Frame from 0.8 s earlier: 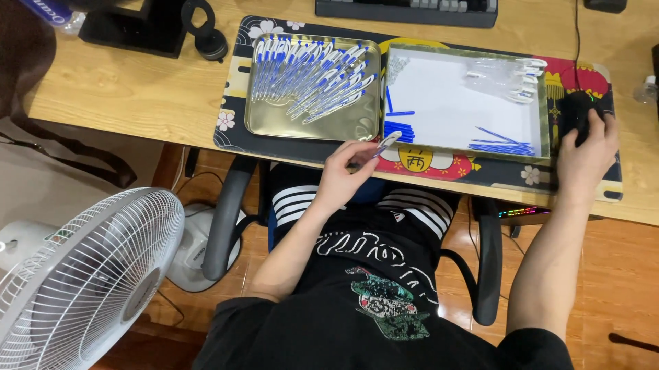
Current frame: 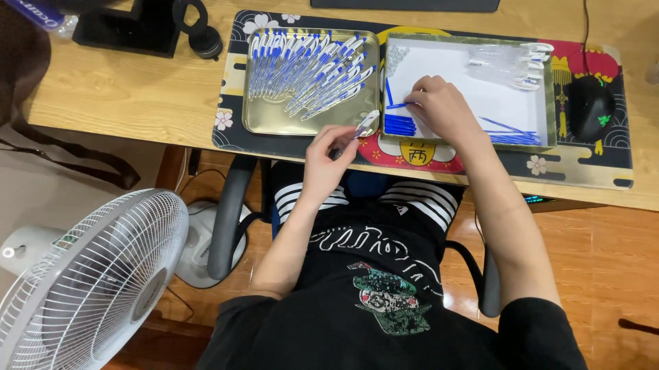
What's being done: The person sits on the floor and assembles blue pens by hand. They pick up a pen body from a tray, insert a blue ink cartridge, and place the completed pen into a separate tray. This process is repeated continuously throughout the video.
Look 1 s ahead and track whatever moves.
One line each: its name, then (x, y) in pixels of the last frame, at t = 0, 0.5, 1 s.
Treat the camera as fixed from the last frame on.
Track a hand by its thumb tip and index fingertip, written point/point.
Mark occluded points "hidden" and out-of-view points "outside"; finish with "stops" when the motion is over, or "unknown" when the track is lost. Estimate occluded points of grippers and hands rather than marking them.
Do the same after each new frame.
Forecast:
clear pen body with white clip: (356, 134) (367, 135) (379, 139)
short blue pen insert: (398, 105) (401, 126) (401, 136)
left hand: (359, 143)/(357, 128) (360, 145)/(363, 133) (363, 148)/(370, 136)
right hand: (412, 106)/(410, 102) (418, 126)/(410, 121) (416, 135)/(410, 133)

